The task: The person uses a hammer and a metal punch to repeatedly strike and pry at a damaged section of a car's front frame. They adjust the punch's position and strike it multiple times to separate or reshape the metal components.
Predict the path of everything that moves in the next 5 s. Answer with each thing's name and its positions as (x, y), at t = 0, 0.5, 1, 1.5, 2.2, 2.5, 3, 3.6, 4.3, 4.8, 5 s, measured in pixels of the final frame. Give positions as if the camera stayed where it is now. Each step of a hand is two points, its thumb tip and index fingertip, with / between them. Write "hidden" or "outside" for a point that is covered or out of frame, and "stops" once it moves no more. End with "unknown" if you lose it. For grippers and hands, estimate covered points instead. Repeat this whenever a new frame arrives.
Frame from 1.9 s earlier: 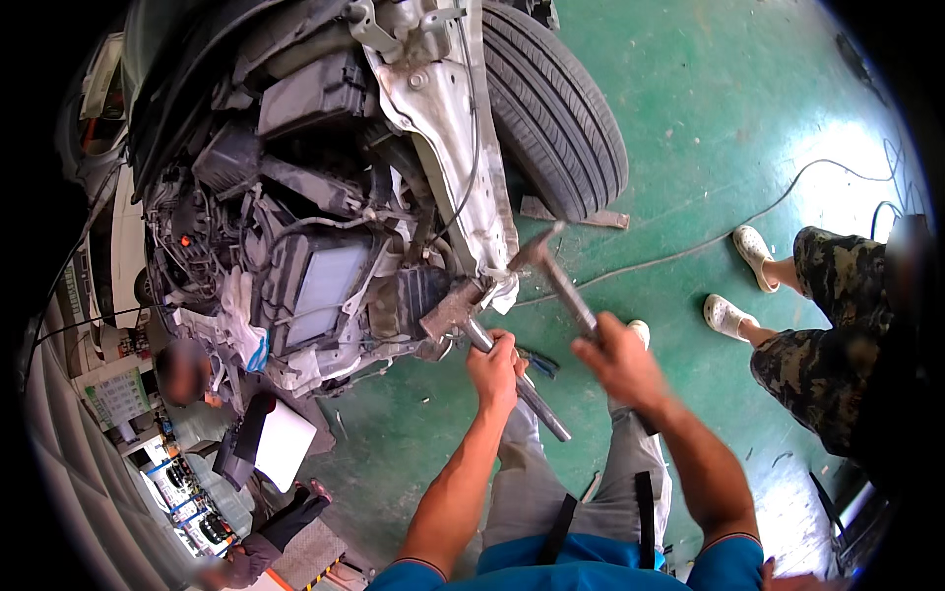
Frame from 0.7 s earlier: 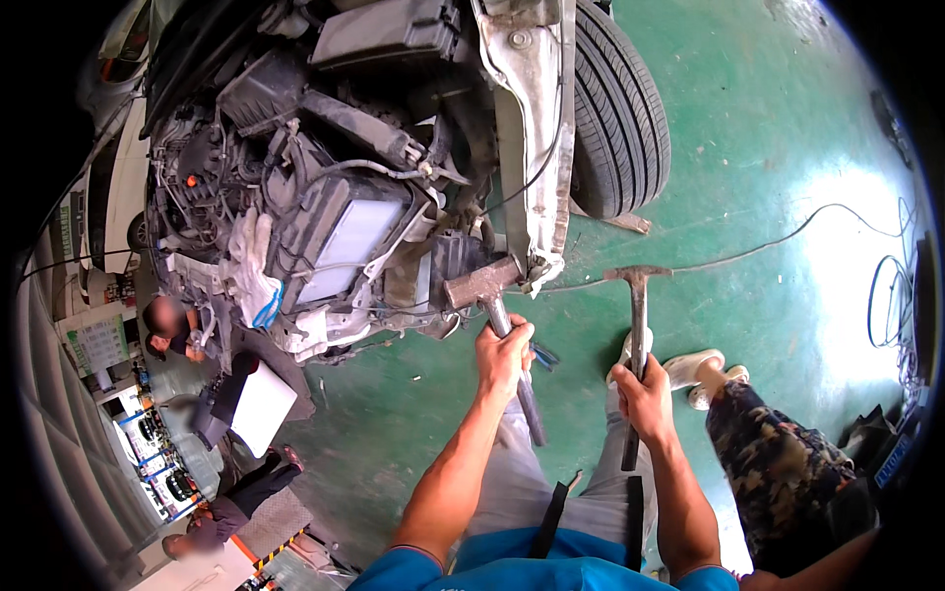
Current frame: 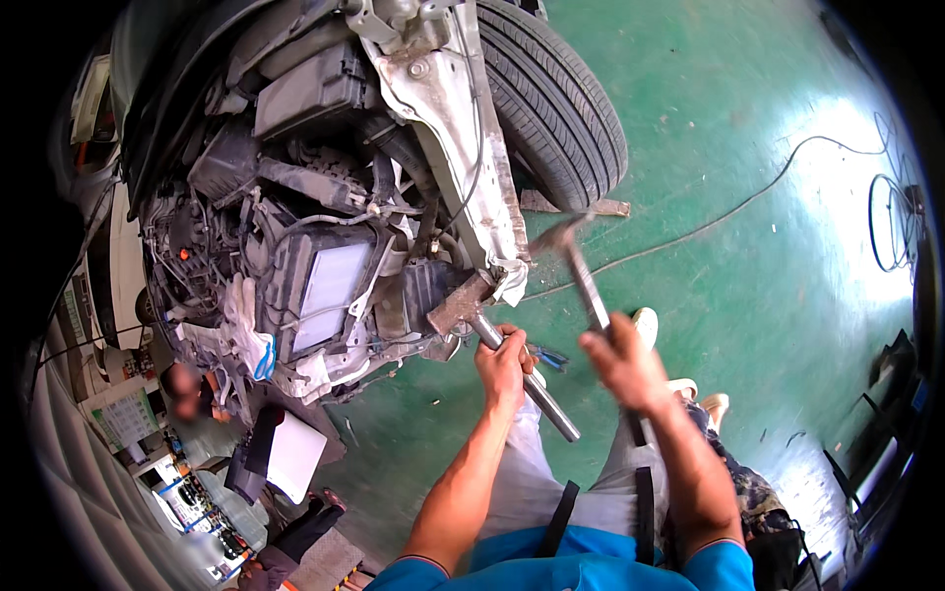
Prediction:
slim chisel-peen hammer: (588, 287) (568, 287) (653, 338) (629, 312) (582, 313) (633, 267) (602, 294) (557, 320) (602, 297) (838, 304) (558, 313)
left hand: (520, 331)/(516, 334) (523, 333)/(519, 339) (530, 338)/(526, 340) (516, 336)/(509, 335) (529, 335)/(526, 338) (525, 337)/(521, 339) (524, 339)/(521, 341) (527, 335)/(523, 339) (529, 340)/(528, 341) (531, 336)/(527, 339) (525, 346)/(523, 352)
right hand: (585, 337)/(602, 344) (570, 351)/(582, 344) (697, 316)/(700, 302) (609, 360)/(620, 371) (566, 366)/(578, 371) (622, 335)/(631, 341) (577, 351)/(588, 355) (557, 382)/(574, 381) (576, 359)/(592, 367) (780, 310)/(760, 325) (627, 358)/(620, 358)

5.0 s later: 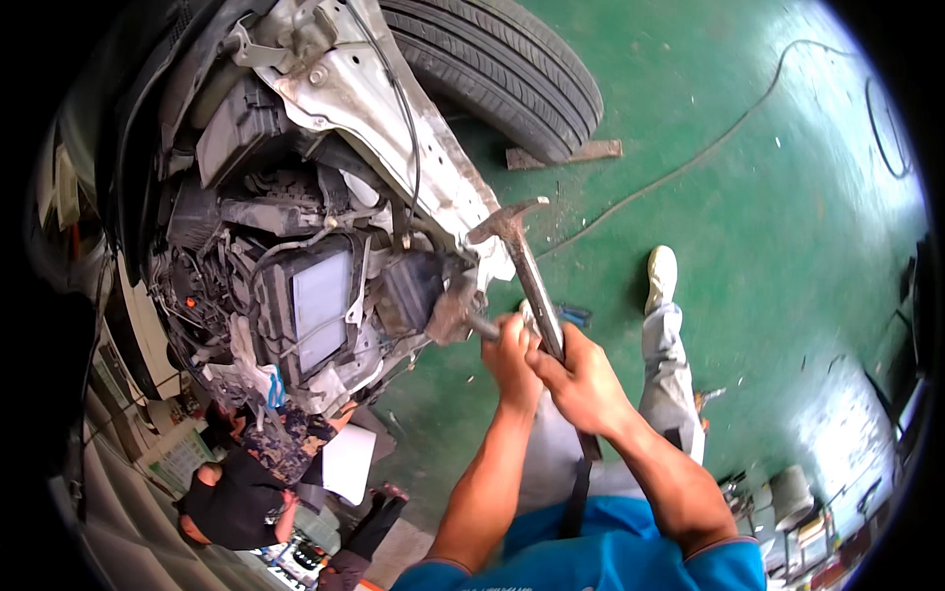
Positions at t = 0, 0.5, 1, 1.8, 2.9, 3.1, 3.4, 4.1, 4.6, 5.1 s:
block-headed sledgehammer with steel handle: (480, 324) (493, 365) (476, 333) (438, 329) (442, 325) (442, 326) stops
slim chisel-peen hammer: (536, 293) (657, 311) (629, 288) (564, 301) (546, 282) (706, 287) (603, 278) (583, 277) (535, 292) (746, 240)
left hand: (525, 322)/(524, 329) (525, 360)/(518, 362) (510, 339)/(509, 340) (465, 354)/(466, 350) (466, 349)/(468, 347) (467, 351)/(468, 348) (465, 349)/(467, 343) (468, 347)/(464, 343) (465, 349)/(458, 352) (469, 351)/(462, 352)
right hand: (621, 332)/(617, 329) (637, 348)/(643, 352) (615, 329)/(623, 338) (553, 344)/(560, 352) (544, 317)/(556, 322) (604, 300)/(599, 307) (559, 314)/(565, 321) (566, 296)/(569, 289) (533, 306)/(534, 300) (649, 240)/(640, 225)

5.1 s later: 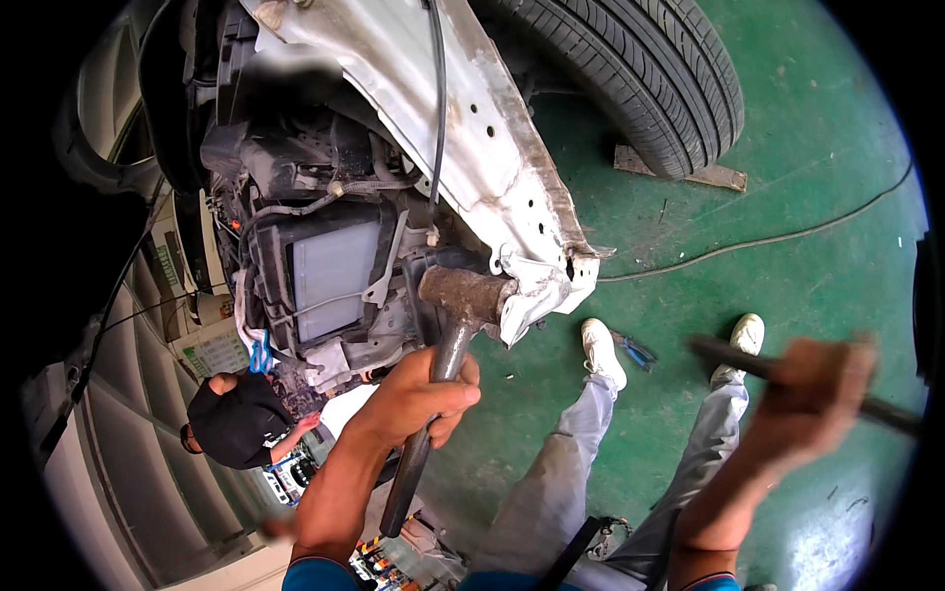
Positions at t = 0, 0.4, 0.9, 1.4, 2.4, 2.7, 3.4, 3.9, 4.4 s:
slim chisel-peen hammer: (874, 408) (633, 321) (827, 346) (632, 322) (640, 316) (629, 325) (626, 326) (795, 366) (599, 327)
left hand: (477, 391)/(472, 387) (477, 388)/(474, 381) (480, 391)/(476, 386) (472, 390)/(472, 379) (484, 391)/(486, 380) (490, 391)/(492, 381) stops
right hand: (766, 341)/(761, 311) (608, 344)/(613, 340) (755, 340)/(747, 324) (609, 349)/(610, 342) (626, 342)/(628, 338) (643, 349)/(643, 328) (622, 351)/(624, 343) (765, 341)/(764, 311) (617, 354)/(616, 343)

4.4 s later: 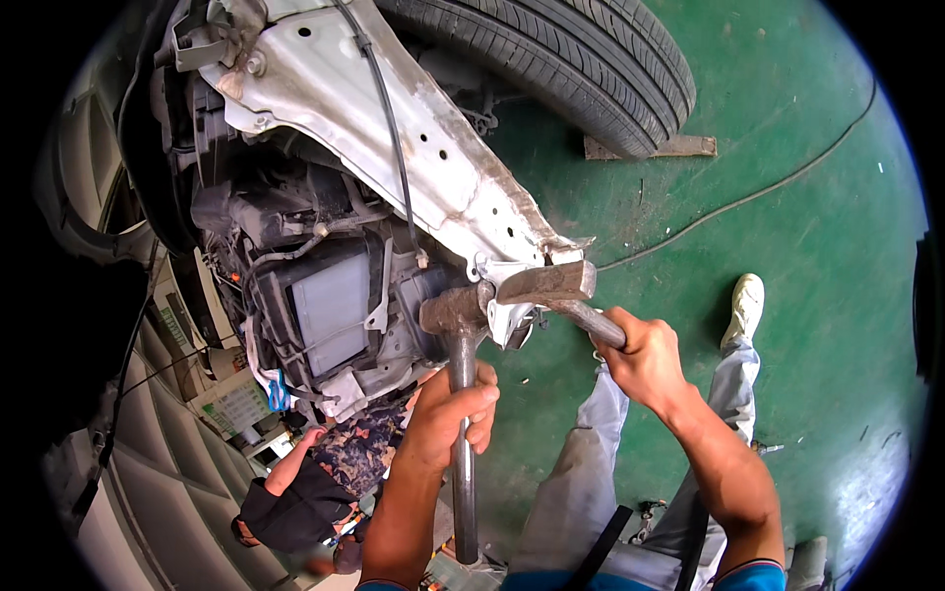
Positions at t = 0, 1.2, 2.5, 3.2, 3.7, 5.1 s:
block-headed sledgehammer with steel handle: (464, 363) (463, 367) (471, 362) (436, 371) (440, 393) (476, 352)
slim chisel-peen hammer: (585, 318) (700, 280) (603, 368) (698, 410) (704, 401) (642, 396)
left hand: (490, 391)/(493, 385) (491, 397)/(493, 386) (500, 392)/(499, 383) (464, 392)/(465, 383) (472, 403)/(464, 403) (508, 375)/(501, 374)
right hand: (607, 340)/(604, 329) (677, 314)/(674, 297) (572, 414)/(579, 417) (649, 445)/(645, 443) (667, 440)/(670, 447) (585, 460)/(585, 456)

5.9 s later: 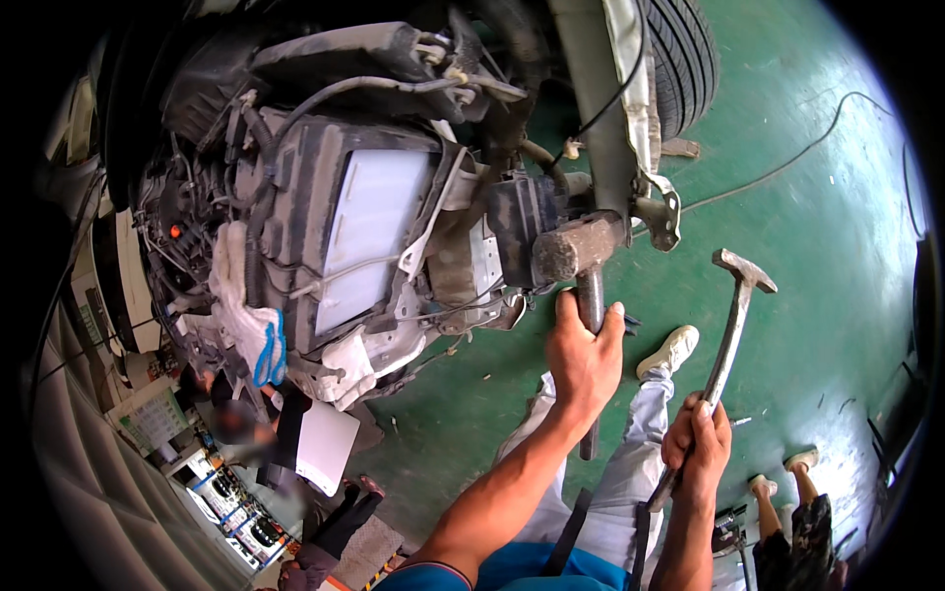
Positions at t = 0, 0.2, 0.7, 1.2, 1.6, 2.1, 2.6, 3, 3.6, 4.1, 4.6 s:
block-headed sledgehammer with steel handle: (589, 291) (591, 287) (577, 274) (573, 276) (565, 275) (565, 279) (563, 310) (569, 303) (584, 281) (611, 266) (588, 270)
slim chisel-peen hammer: (729, 343) (722, 331) (677, 320) (693, 316) (848, 389) (707, 329) (724, 332) (670, 326) (747, 358) (732, 334) (673, 338)
left hand: (613, 305)/(596, 308) (620, 298)/(593, 306) (609, 292)/(589, 295) (607, 292)/(590, 292) (600, 295)/(586, 295) (599, 297)/(584, 292) (594, 327)/(579, 325) (599, 325)/(587, 328) (616, 294)/(601, 296) (647, 279)/(631, 286) (625, 275)/(612, 286)
right hand: (707, 401)/(689, 405) (692, 399)/(676, 401) (631, 401)/(624, 406) (657, 391)/(642, 401) (810, 411)/(787, 405) (675, 393)/(664, 406) (687, 390)/(677, 404) (647, 401)/(630, 412) (729, 399)/(711, 407) (705, 399)/(683, 407) (634, 411)/(622, 420)

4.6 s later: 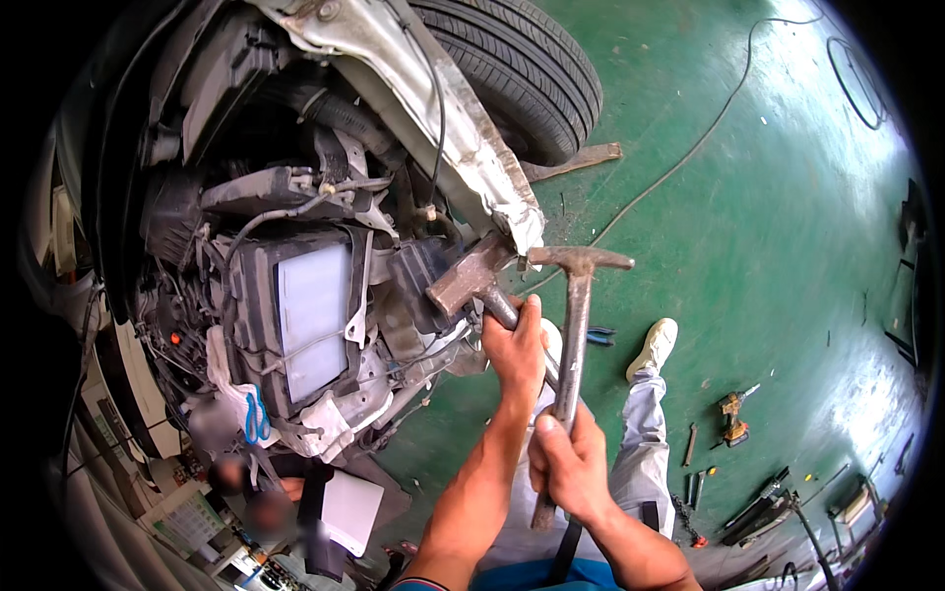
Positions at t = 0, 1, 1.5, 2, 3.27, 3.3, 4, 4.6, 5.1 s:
block-headed sledgehammer with steel handle: (498, 303) (483, 309) (498, 310) (490, 312) (499, 310) (499, 309) (500, 308) (472, 310) (482, 355)
slim chisel-peen hammer: (574, 340) (582, 334) (838, 441) (577, 336) (867, 429) (818, 480) (575, 333) (671, 333) (652, 344)
left hand: (533, 297)/(525, 310) (520, 300)/(511, 312) (534, 307)/(527, 315) (527, 305)/(521, 319) (539, 302)/(529, 311) (540, 303)/(530, 312) (542, 305)/(531, 314) (513, 307)/(502, 312) (521, 350)/(508, 354)
right hand: (551, 415)/(548, 426) (544, 415)/(548, 423) (796, 420)/(768, 420) (541, 418)/(549, 426) (744, 440)/(734, 436) (784, 447)/(766, 442) (552, 417)/(562, 420) (613, 397)/(614, 409) (619, 395)/(624, 405)

